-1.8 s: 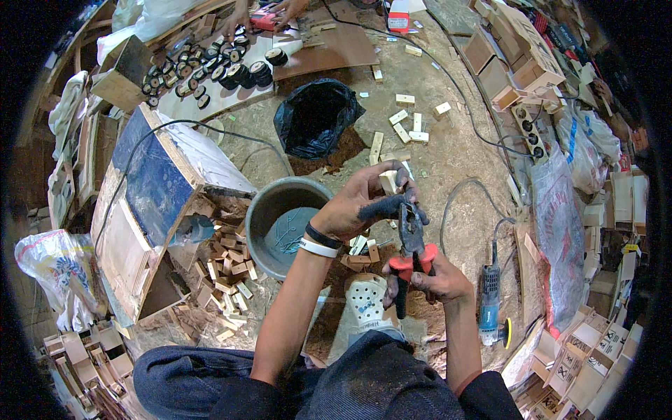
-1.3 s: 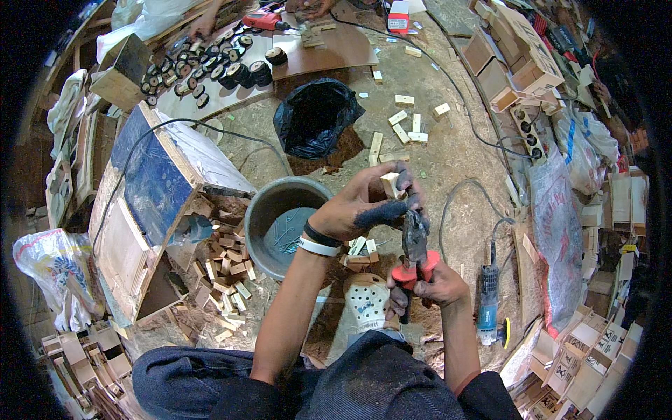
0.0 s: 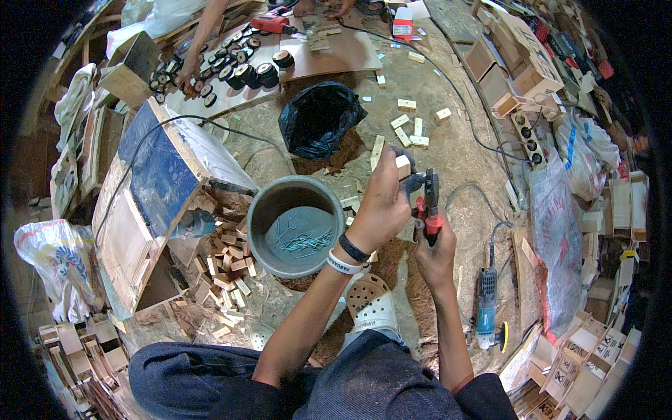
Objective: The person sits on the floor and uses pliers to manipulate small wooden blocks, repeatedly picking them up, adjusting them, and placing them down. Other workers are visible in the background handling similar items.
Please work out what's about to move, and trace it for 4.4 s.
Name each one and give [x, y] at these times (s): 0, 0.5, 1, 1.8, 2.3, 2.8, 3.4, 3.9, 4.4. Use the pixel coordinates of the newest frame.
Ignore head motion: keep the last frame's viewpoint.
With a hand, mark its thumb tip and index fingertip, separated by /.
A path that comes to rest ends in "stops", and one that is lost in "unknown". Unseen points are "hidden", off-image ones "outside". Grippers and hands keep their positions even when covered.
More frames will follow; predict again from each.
red-handled pliers: [432, 208] [429, 204] [444, 203] [437, 231] [425, 231] stops
small wooden block: [402, 165] [408, 167] [411, 169] [406, 141] [433, 175] [445, 173] [450, 173] [410, 199] [404, 92]
left hand: [404, 180]/[402, 149] [413, 183]/[411, 160] [407, 185]/[414, 159] [407, 150]/[412, 127] [428, 183]/[430, 162] [443, 184]/[441, 159] [450, 182]/[447, 159] [420, 207]/[412, 198] [378, 145]/[364, 133]
right hand: [419, 228]/[421, 206] [415, 218]/[418, 202] [422, 212]/[424, 204] [430, 245]/[443, 232] [426, 198]/[427, 190] [432, 203]/[432, 190] [444, 193]/[438, 183] [409, 225]/[403, 228] [382, 251]/[390, 242]

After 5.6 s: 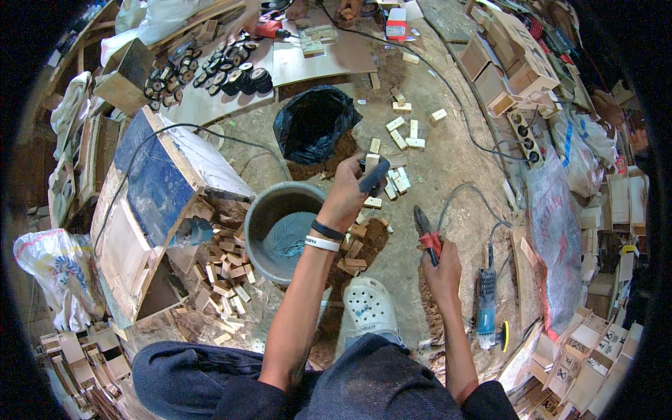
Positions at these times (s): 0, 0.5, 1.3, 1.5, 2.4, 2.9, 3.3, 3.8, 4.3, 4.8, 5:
red-handled pliers: [427, 235] [423, 225] [420, 212] [432, 199] [434, 207] [433, 201] [433, 201] [439, 198] [434, 194] [450, 222] [453, 231]
small wooden block: [372, 164] [383, 173] [376, 162] [393, 162] [392, 173] [394, 162] [400, 169] [402, 169] [402, 166] hidden hidden
left hand: [386, 166]/[385, 163] [391, 174]/[397, 161] [395, 167]/[392, 157] [405, 162]/[401, 157] [406, 165]/[410, 168] [414, 160]/[414, 160] [417, 166]/[420, 166] [422, 167]/[425, 168] [420, 165]/[416, 166] [385, 235]/[382, 226] [393, 177]/[388, 166]
right hand: [424, 254]/[441, 233] [408, 261]/[401, 238] [408, 242]/[409, 229] [425, 218]/[424, 206] [427, 232]/[423, 218] [430, 216]/[427, 200] [417, 221]/[419, 203] [432, 209]/[437, 192] [421, 209]/[423, 195] [437, 234]/[434, 225] [441, 244]/[437, 235]

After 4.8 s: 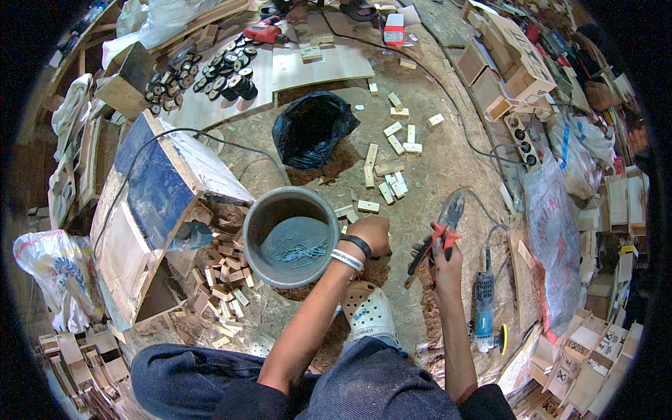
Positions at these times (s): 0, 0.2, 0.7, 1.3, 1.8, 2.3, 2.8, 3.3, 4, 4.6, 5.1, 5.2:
red-handled pliers: [446, 226] [450, 235] [436, 241] [421, 235] [423, 239] [426, 228] [431, 206] [438, 205] [440, 207] [430, 210] [439, 204] [442, 204]
small wooden block: hidden hidden hidden [385, 174] [403, 177] [400, 167] [402, 162] [406, 170] [406, 168] [400, 166] [405, 169] [406, 170]
left hand: [383, 239]/[380, 230] [390, 181]/[385, 171] [384, 198]/[392, 184] [399, 182]/[400, 172] [413, 191]/[416, 174] [415, 181]/[411, 169] [408, 174]/[401, 157] [421, 178]/[413, 166] [420, 175]/[418, 170] [413, 178]/[404, 163] [402, 175]/[410, 171] [404, 175]/[412, 173]
right hand: [434, 238]/[432, 229] [438, 247]/[434, 239] [424, 255]/[420, 248] [413, 259]/[411, 245] [419, 269]/[405, 255] [425, 254]/[407, 241] [420, 226]/[424, 210] [425, 227]/[429, 204] [443, 237]/[451, 193] [431, 240]/[429, 213] [446, 221]/[451, 196] [445, 216]/[452, 197]

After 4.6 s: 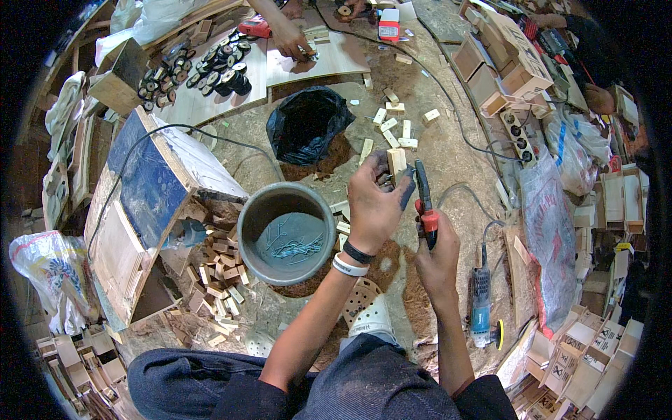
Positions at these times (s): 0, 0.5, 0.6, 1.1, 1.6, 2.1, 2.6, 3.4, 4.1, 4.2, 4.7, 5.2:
red-handled pliers: [426, 206] [436, 199] [439, 200] [444, 196] [433, 203] [425, 198] [443, 207] [459, 188] [430, 198] [431, 193] [437, 186] [433, 208]
small wooden block: [397, 162] [401, 165] [403, 165] [390, 160] [403, 164] [399, 160] [413, 166] [410, 186] [404, 216] [400, 210] [403, 195] [397, 173]
left hand: [410, 174]/[401, 158] [398, 170]/[406, 167] [400, 171]/[409, 168] [407, 171]/[400, 157] [418, 177]/[411, 162] [407, 174]/[405, 158] [411, 184]/[411, 158] [405, 195]/[408, 189] [376, 210]/[372, 204] [392, 222]/[387, 215] [396, 202]/[401, 195] [389, 180]/[391, 176]
right hand: [427, 235]/[425, 208] [442, 217]/[448, 192] [441, 212]/[449, 192] [432, 220]/[434, 202] [428, 218]/[435, 191] [418, 210]/[424, 195] [426, 220]/[431, 199] [419, 201]/[442, 176] [412, 223]/[420, 208] [411, 218]/[420, 203] [415, 206]/[423, 196] [425, 225]/[432, 198]

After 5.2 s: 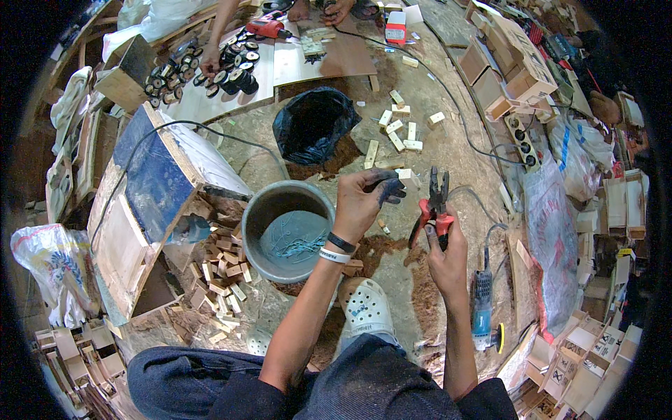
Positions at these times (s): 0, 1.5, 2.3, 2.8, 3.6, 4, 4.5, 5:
red-handled pliers: [437, 209] [442, 210] [444, 205] [440, 201] [458, 230] [456, 246] [444, 247] [429, 230]
small wooden block: [402, 174] [423, 179] [426, 177] [426, 174] [391, 248] hidden hidden hidden
small wooden block: hidden hidden hidden hidden hidden hidden [375, 187] [389, 183]
left hand: [394, 181]/[396, 177] [407, 183]/[410, 183] [409, 180]/[413, 179] [407, 183]/[411, 182] [378, 234]/[378, 231] [367, 182]/[369, 162] [384, 190]/[384, 180] [395, 180]/[402, 174]
right hand: [429, 226]/[436, 200] [440, 231]/[445, 199] [437, 228]/[446, 191] [436, 222]/[441, 191] [444, 242]/[448, 233] [441, 259]/[445, 249] [429, 261]/[434, 248] [418, 250]/[421, 232]

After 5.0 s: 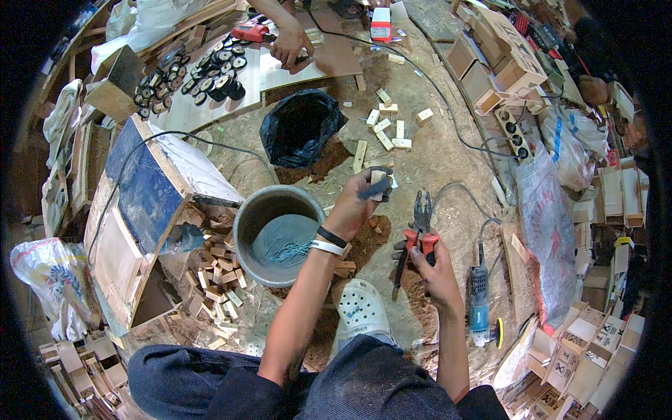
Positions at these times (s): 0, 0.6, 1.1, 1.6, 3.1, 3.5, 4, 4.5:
red-handled pliers: [421, 229] [421, 236] [425, 208] [419, 209] [448, 221] [445, 223] [425, 224] [403, 225]
small wooden block: [378, 183] [403, 186] [395, 178] [378, 171] hidden hidden hidden hidden
small wooden block: [358, 173] [358, 173] [358, 173] [358, 173] [358, 173] [354, 175] [350, 177] [388, 176]
left hand: [384, 180]/[390, 173] [407, 190]/[413, 175] [409, 179]/[403, 169] [394, 173]/[386, 163] [374, 215]/[369, 206] [358, 178]/[363, 162] [360, 182]/[350, 163] [383, 180]/[382, 165]
right hand: [411, 249]/[412, 230] [410, 265]/[402, 242] [419, 223]/[422, 202] [406, 225]/[411, 206] [435, 229]/[437, 221] [432, 232]/[431, 223] [412, 237]/[413, 226] [398, 250]/[397, 231]

